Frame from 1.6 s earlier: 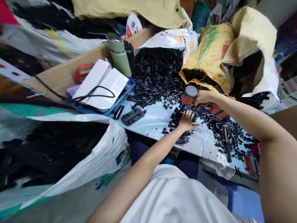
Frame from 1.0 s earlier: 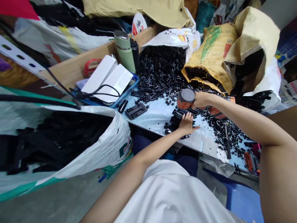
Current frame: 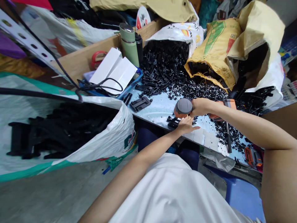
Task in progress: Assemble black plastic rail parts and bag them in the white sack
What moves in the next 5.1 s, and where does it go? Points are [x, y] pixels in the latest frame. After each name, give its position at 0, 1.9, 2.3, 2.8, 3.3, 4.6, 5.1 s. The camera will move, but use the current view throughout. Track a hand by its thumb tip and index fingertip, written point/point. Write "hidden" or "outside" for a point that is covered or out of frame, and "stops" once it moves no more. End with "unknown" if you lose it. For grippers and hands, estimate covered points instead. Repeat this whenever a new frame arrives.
orange cordless drill: [184, 108] [214, 97] [211, 101] [208, 108] [207, 115] [248, 135] [262, 143]
left hand: [199, 127]/[193, 116] [196, 122]/[190, 110] [195, 128]/[188, 114] [193, 131]/[186, 115] [185, 132]/[187, 120] [187, 130]/[186, 129] [186, 130]/[184, 130]
right hand: [191, 116]/[194, 114] [212, 110]/[213, 110] [211, 112]/[213, 112] [210, 119]/[209, 118] [210, 125]/[208, 123] [232, 140]/[230, 136] [252, 139]/[251, 141]

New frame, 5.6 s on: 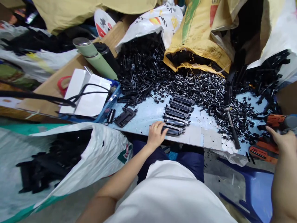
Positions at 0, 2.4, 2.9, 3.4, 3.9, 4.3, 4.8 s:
bunch of assembled black rails: [177, 115] [54, 151] [76, 146] stops
black plastic rail: hidden hidden hidden hidden [238, 71] [214, 90] [190, 124]
small black plastic link: hidden hidden hidden hidden hidden [149, 100] [177, 119]
right hand: [268, 124]/[285, 127] [54, 155]/[54, 142] [187, 129]/[186, 128] [208, 105]/[207, 103] [237, 77]/[241, 74] [211, 95]/[214, 89] [186, 118]/[187, 110]

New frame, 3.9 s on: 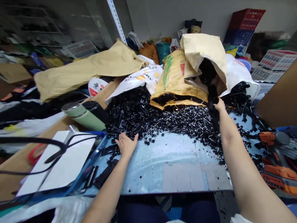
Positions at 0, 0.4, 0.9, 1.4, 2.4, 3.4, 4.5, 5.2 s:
black plastic rail: [213, 99] [199, 120] [185, 162] [184, 169] [179, 168] [178, 172] stops
small black plastic link: hidden [136, 145] [169, 161] [174, 165] [168, 172] [168, 180] stops
left hand: [137, 135]/[125, 133] [137, 149]/[136, 147] [172, 162]/[170, 164] [174, 170]/[176, 160] [170, 173]/[164, 162] [168, 179]/[162, 167] [168, 179]/[162, 168] [167, 177]/[162, 167]
right hand: [214, 104]/[216, 101] [197, 126]/[198, 119] [178, 157]/[178, 147] [180, 164]/[175, 152] [195, 147]/[195, 140] [216, 176]/[213, 169] [215, 175]/[213, 172] [215, 174]/[213, 174]

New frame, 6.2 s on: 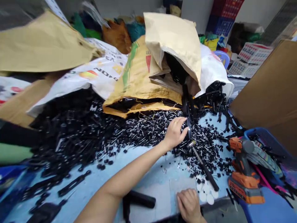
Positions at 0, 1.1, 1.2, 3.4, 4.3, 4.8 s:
beige sack: [174, 45] [177, 58] [178, 61] [147, 86] stops
white sack with pink logo: [213, 71] [213, 71] [213, 71] [199, 61] [200, 63] [197, 61]
left hand: [187, 128]/[187, 121] [165, 105]/[171, 98] [166, 108]/[172, 101] [195, 83]/[193, 88] [205, 89]/[205, 93] [196, 88]/[194, 93]
right hand: [181, 198]/[178, 197] [192, 32]/[195, 41] [191, 32]/[192, 39] unknown

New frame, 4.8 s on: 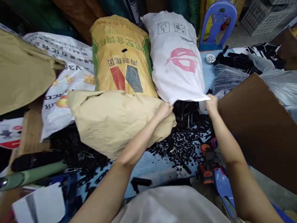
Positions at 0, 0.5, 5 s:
white sack with pink logo: [176, 57] [176, 64] [179, 61]
left hand: [171, 106]/[171, 110] [176, 118]/[176, 120] [140, 133]/[143, 129]

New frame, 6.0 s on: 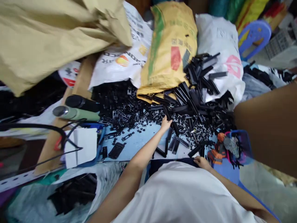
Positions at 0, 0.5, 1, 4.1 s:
black plastic rail: [167, 114] [169, 136] [168, 137] [165, 144]
left hand: [172, 120]/[166, 115] [170, 151]/[170, 144] [169, 156]/[170, 148] [190, 160]/[191, 155]
right hand: [194, 160]/[193, 161] [188, 150]/[189, 150] [179, 153]/[178, 155] unknown

